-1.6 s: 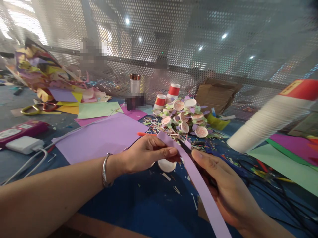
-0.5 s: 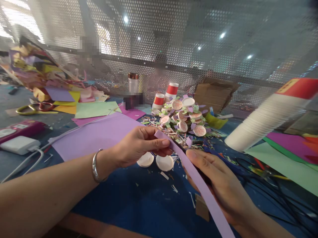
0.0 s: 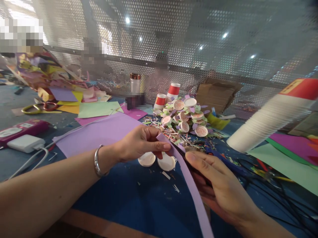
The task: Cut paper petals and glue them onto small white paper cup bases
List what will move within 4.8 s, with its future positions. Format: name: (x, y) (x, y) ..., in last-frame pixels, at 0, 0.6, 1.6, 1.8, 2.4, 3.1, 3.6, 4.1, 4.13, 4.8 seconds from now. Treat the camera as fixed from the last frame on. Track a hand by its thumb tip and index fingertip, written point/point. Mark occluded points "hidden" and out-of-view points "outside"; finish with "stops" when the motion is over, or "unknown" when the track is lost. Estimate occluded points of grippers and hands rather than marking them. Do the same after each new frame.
red-handled thread snips: (189, 161) (188, 164) (184, 170) (184, 172) (203, 151) (194, 196) (193, 168) (186, 174) stops
purple paper strip: (188, 175) (188, 177) (179, 186) (175, 187) (187, 158) (169, 117) (195, 137) (205, 149) (206, 149) (184, 158)
purple paper strip: hidden hidden hidden hidden hidden hidden hidden (191, 136) (196, 137) (177, 192)
left hand: (175, 148)/(170, 151) (172, 152)/(170, 154) (174, 165)/(177, 163) (174, 170)/(178, 168) (167, 131)/(164, 132) (150, 114)/(138, 117) (163, 129)/(152, 128) (173, 136)/(171, 129) (174, 136)/(172, 130) (182, 162)/(188, 155)
right hand: (184, 153)/(193, 173) (183, 154)/(191, 175) (178, 156)/(183, 177) (176, 158)/(180, 178) (199, 140)/(195, 153) (197, 210)/(197, 200) (191, 171)/(191, 165) (201, 153)/(197, 149) (201, 152)/(197, 149) (181, 158)/(185, 172)

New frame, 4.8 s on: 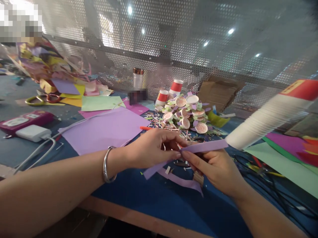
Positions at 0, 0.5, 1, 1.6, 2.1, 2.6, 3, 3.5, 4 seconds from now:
purple paper strip: (185, 151) (175, 143) (186, 143) (187, 144) (186, 148) (185, 151) (187, 147) (187, 139) (183, 136)
left hand: (184, 154)/(189, 148) (180, 144)/(175, 141) (174, 156)/(176, 157) (187, 163)/(177, 165) (182, 165)/(176, 168) (180, 168)/(174, 171) (179, 159)/(172, 161) (176, 140)/(170, 144) (171, 133)/(169, 135)
right hand: (183, 151)/(185, 164) (183, 160)/(179, 159) (185, 146)/(188, 152) (184, 146)/(190, 149) (190, 141)/(192, 144) (190, 141)/(192, 145) (197, 137)/(198, 142) (202, 136)/(203, 142) (198, 138)/(198, 145)

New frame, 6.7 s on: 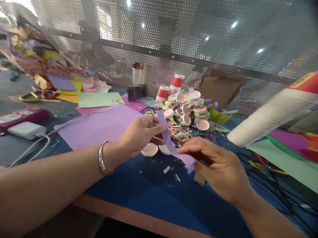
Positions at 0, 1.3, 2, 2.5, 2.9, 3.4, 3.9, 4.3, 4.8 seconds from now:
red-handled thread snips: (193, 161) (193, 161) (193, 161) (191, 160) (202, 156) (194, 157) (194, 154) stops
purple paper strip: (171, 147) (181, 157) (190, 174) (166, 122) (168, 122) (180, 137) (175, 129) (165, 122) (165, 122)
left hand: (168, 127)/(168, 129) (175, 165)/(179, 169) (175, 179)/(177, 177) (171, 125)/(169, 136) (173, 127)/(171, 137) (187, 147)/(184, 156) (182, 134)/(181, 146) (168, 123)/(171, 134) (170, 124)/(171, 135)
right hand: (182, 156)/(178, 156) (187, 144)/(190, 148) (200, 135)/(201, 145) (191, 163)/(193, 166) (194, 155)/(196, 159) (184, 156)/(184, 158) (181, 154)/(180, 142) (185, 158)/(182, 146) (186, 158)/(182, 147)

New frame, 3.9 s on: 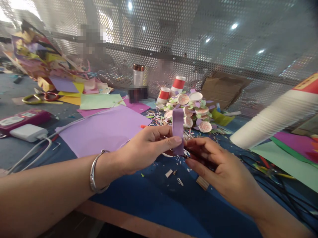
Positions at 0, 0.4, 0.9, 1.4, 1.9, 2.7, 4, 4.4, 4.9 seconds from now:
red-handled thread snips: (198, 157) (195, 156) (197, 157) (197, 157) (196, 158) (193, 166) (186, 175) (191, 177) (195, 185)
purple paper strip: (178, 132) (167, 125) (167, 125) (167, 126) (167, 126) (176, 138) (167, 126) (170, 127) (186, 157)
left hand: (185, 138)/(184, 149) (170, 125)/(173, 136) (173, 126)/(173, 138) (172, 126)/(173, 138) (172, 126)/(172, 138) (184, 140)/(174, 156) (170, 127)/(169, 142) (170, 131)/(168, 143) (187, 163)/(179, 173)
right hand: (184, 158)/(183, 145) (188, 161)/(185, 149) (189, 162)/(185, 150) (190, 162)/(186, 151) (189, 162)/(185, 150) (185, 170)/(178, 160) (182, 177)/(176, 172) (184, 173)/(180, 170) (194, 148)/(194, 157)

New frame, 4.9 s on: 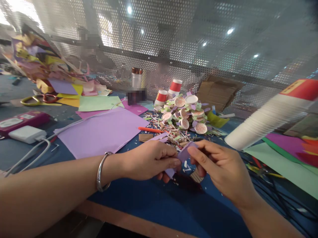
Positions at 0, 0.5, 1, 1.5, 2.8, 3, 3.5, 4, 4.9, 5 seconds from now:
red-handled thread snips: (189, 184) (189, 184) (181, 177) (187, 156) (195, 150) (194, 150) (192, 151) (192, 154) (196, 149) (196, 149)
purple paper strip: (181, 157) (176, 165) (163, 138) (165, 138) (178, 152) (178, 154) (180, 158) (181, 159) (175, 140) (176, 140)
left hand: (182, 163)/(174, 172) (186, 162)/(177, 167) (168, 132)/(165, 139) (170, 130)/(164, 137) (182, 144)/(178, 152) (183, 146)/(178, 154) (186, 147)/(177, 154) (186, 148)/(177, 155) (181, 140)/(172, 147) (180, 141)/(172, 147)
right hand: (188, 148)/(188, 157) (188, 147)/(188, 157) (181, 182)/(185, 187) (185, 151)/(185, 157) (192, 149)/(185, 141) (193, 148)/(185, 142) (193, 148)/(185, 146) (194, 149)/(186, 148) (194, 149)/(186, 143) (194, 150)/(186, 143)

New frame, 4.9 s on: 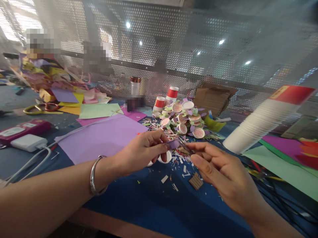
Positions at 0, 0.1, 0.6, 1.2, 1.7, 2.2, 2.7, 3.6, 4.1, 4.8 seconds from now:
red-handled thread snips: (192, 153) (192, 153) (192, 156) (195, 148) (189, 148) (187, 152) (186, 153) (185, 155) (185, 156) (191, 149)
purple paper strip: (173, 145) (173, 145) (174, 151) (174, 148) (171, 173) (169, 171) (173, 153) (176, 150) stops
left hand: (178, 145)/(170, 152) (177, 145)/(170, 152) (174, 150)/(170, 159) (178, 148)/(169, 158) (186, 164)/(177, 167) (180, 168)/(176, 167) (178, 150)/(175, 162) (178, 147)/(176, 158) (179, 148)/(171, 160) (181, 148)/(172, 160)
right hand: (191, 153)/(183, 148) (190, 154)/(184, 148) (189, 158)/(183, 162) (194, 148)/(187, 144) (187, 151)/(184, 140) (182, 156)/(181, 142) (182, 156)/(179, 146) (180, 163)/(173, 145) (181, 163)/(172, 146) (189, 151)/(180, 145)

